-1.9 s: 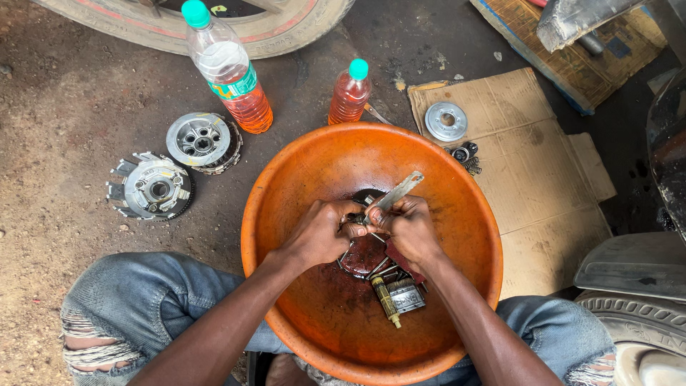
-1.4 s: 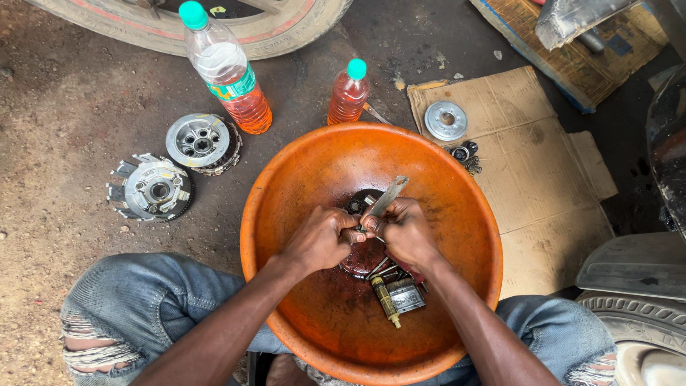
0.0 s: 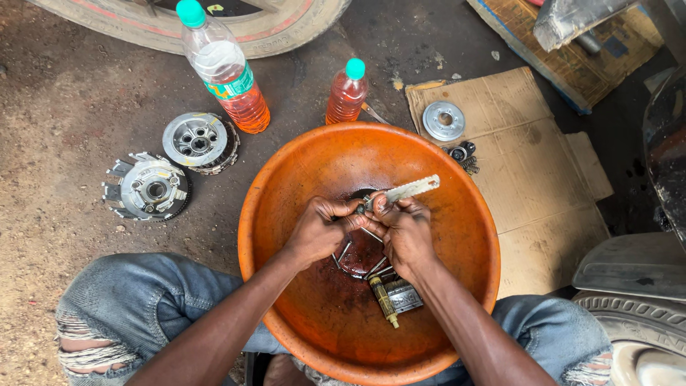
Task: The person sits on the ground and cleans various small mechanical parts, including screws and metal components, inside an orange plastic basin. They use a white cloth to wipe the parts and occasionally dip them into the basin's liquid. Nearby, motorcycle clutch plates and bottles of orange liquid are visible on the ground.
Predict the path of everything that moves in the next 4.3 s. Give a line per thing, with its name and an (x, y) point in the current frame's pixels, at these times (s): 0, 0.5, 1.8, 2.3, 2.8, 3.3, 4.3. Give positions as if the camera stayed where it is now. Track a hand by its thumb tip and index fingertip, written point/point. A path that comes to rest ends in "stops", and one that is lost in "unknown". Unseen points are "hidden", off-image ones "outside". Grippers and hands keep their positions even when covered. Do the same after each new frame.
left hand: (364, 220)/(372, 215) (365, 222)/(373, 214) (346, 235)/(367, 222) (348, 235)/(362, 217) (365, 217)/(372, 207) (353, 204)/(365, 208) (346, 203)/(363, 214)
right hand: (379, 204)/(377, 199) (378, 205)/(376, 202) (371, 215)/(370, 209) (376, 213)/(374, 208) (379, 203)/(373, 200) (386, 195)/(381, 195) (384, 199)/(379, 198)

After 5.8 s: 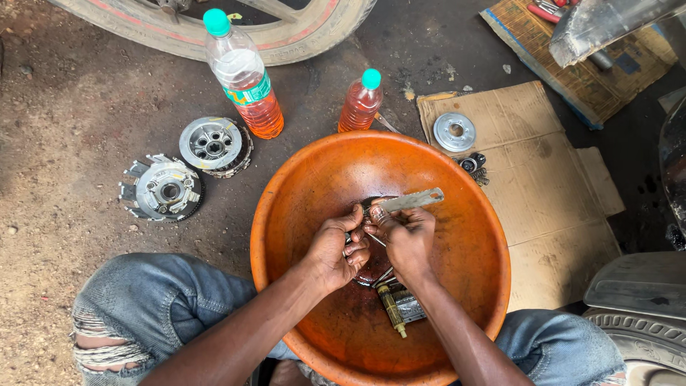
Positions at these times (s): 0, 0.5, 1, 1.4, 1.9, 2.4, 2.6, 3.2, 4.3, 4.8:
flat metal scraper blade: (409, 200) (407, 203) (405, 206) (411, 214) (416, 202) (413, 199) (410, 201) (416, 199) (417, 189) (366, 199)
small metal engine part: (358, 223) (359, 225) (356, 225) (365, 220) (367, 215) (366, 215) (365, 217) (371, 217) (355, 219) (351, 218)
left hand: (356, 204)/(362, 220) (355, 208)/(360, 222) (355, 207)/(360, 222) (357, 210)/(367, 219) (363, 214)/(372, 215) (365, 215)/(374, 216) (367, 218)/(376, 217) (368, 226)/(374, 217) (349, 207)/(364, 211) (345, 207)/(362, 213)
right hand: (377, 209)/(375, 206) (376, 217)/(374, 211) (375, 221)/(375, 214) (382, 224)/(382, 220) (384, 208)/(380, 208) (391, 225)/(392, 217) (388, 219)/(390, 212) (385, 211)/(384, 211) (392, 207)/(387, 209) (400, 227)/(401, 211)

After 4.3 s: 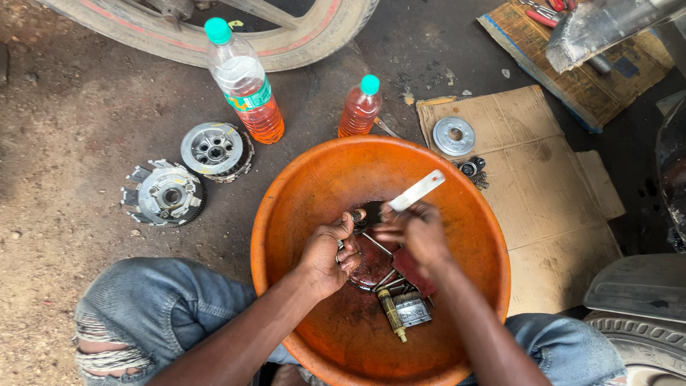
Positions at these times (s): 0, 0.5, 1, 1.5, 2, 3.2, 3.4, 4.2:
flat metal scraper blade: (414, 193) (361, 202) (367, 205) (384, 209) (383, 217) (385, 207) (388, 203) (381, 210)
small metal engine part: (353, 223) (348, 222) (339, 223) (342, 223) (348, 224) (350, 237) stops
left hand: (347, 211)/(361, 215) (342, 211)/(359, 216) (334, 210)/(350, 215) (338, 210)/(353, 216) (345, 213)/(361, 218) (351, 216)/(352, 233) stops
right hand: (389, 210)/(384, 213) (398, 230)/(399, 214) (396, 232)/(376, 204) (408, 228)/(401, 222) (412, 230)/(406, 224) (374, 224)/(370, 225) (372, 221)/(370, 222) (370, 227)/(368, 225)

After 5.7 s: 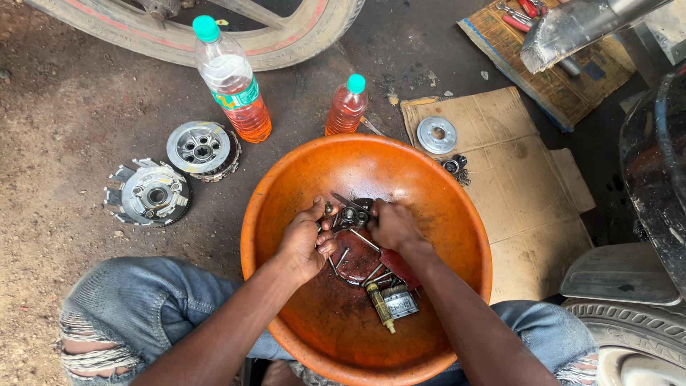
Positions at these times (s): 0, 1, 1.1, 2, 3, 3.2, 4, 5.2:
small metal engine part: (325, 216) (325, 223) (325, 218) (341, 232) (345, 235) (347, 238) stops
red and beige abrasive cloth: (399, 267) (394, 226) (389, 216) (362, 225) (355, 230) (366, 222) stops
left hand: (318, 197)/(332, 211) (330, 199)/(337, 205) (329, 195)/(336, 201) (345, 215)/(345, 221) (344, 228)/(351, 223) (349, 226)/(354, 223) (349, 222)/(354, 224) (347, 221)/(352, 228)
right hand: (378, 224)/(377, 215) (386, 214)/(387, 193) (389, 227)/(390, 202) (361, 208)/(360, 210) (371, 212)/(371, 218) (372, 209)/(381, 213) (368, 214)/(377, 215) (367, 214)/(383, 210)

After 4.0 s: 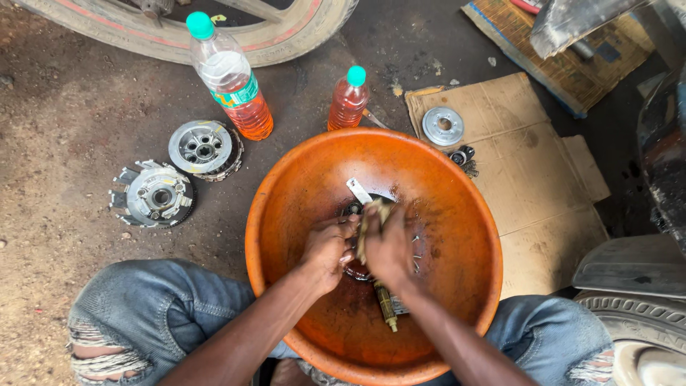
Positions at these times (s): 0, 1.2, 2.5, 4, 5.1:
small metal engine part: (353, 237) (352, 237) (361, 228) (368, 233) (369, 225)
red and beige abrasive cloth: (371, 223) (369, 221) (383, 219) (390, 205) (391, 212)
left hand: (355, 218)/(360, 221) (354, 218)/(359, 225) (356, 220)/(363, 224) (363, 226)/(367, 234) (368, 227)/(375, 224)
right hand: (375, 210)/(384, 211) (374, 211)/(391, 206) (387, 209)/(391, 208) (394, 194)/(403, 198) (392, 202)/(400, 204)

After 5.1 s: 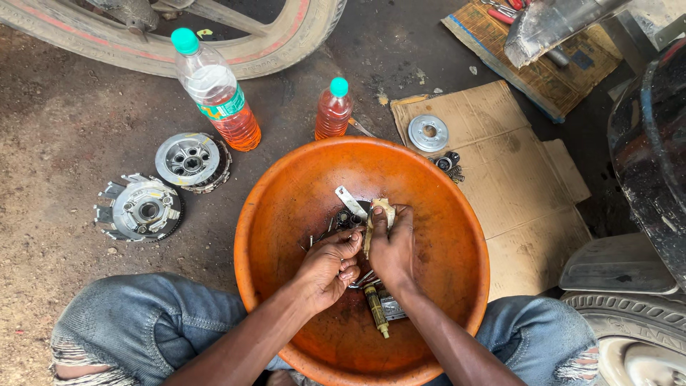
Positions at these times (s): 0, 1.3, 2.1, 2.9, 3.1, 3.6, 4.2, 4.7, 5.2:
left hand: (356, 235)/(363, 232) (354, 235)/(354, 233) (350, 227)/(355, 227) (349, 234)/(353, 233) (345, 228)/(349, 229) (352, 233)/(353, 230) (352, 232)/(355, 235) (354, 232)/(358, 235) (355, 234)/(360, 229)
right hand: (379, 209)/(387, 211) (375, 209)/(376, 219) (374, 216)/(385, 217) (375, 214)/(387, 214) (394, 203)/(399, 209) (378, 205)/(384, 213) (382, 202)/(386, 209) (377, 203)/(383, 205) (377, 205)/(381, 208)

